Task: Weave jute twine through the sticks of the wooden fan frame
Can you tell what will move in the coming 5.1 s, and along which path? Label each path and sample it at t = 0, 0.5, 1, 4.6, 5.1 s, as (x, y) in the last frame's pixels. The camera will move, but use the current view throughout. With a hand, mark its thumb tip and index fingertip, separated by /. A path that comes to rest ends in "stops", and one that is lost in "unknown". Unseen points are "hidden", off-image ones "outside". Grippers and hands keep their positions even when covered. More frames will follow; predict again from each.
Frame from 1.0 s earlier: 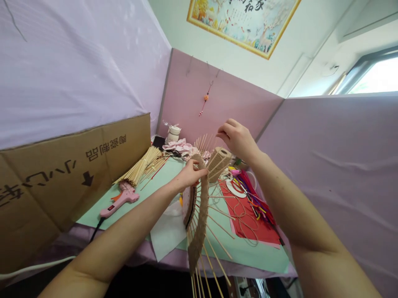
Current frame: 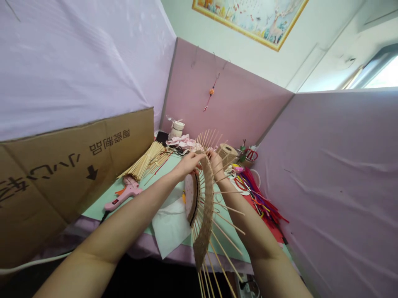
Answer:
jute twine strand: (221, 182) (219, 180) (218, 178) hidden (214, 155)
left hand: (205, 155)/(201, 160) (205, 155)/(202, 159) (207, 154)/(203, 159) (201, 162)/(202, 152) (201, 164)/(205, 153)
right hand: (203, 153)/(203, 157) (208, 150)/(208, 154) (210, 148)/(209, 152) unknown

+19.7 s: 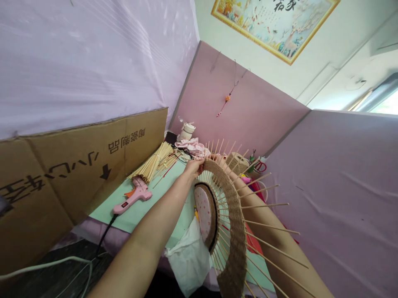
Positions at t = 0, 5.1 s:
left hand: (203, 155)/(204, 157) (203, 167)/(205, 164)

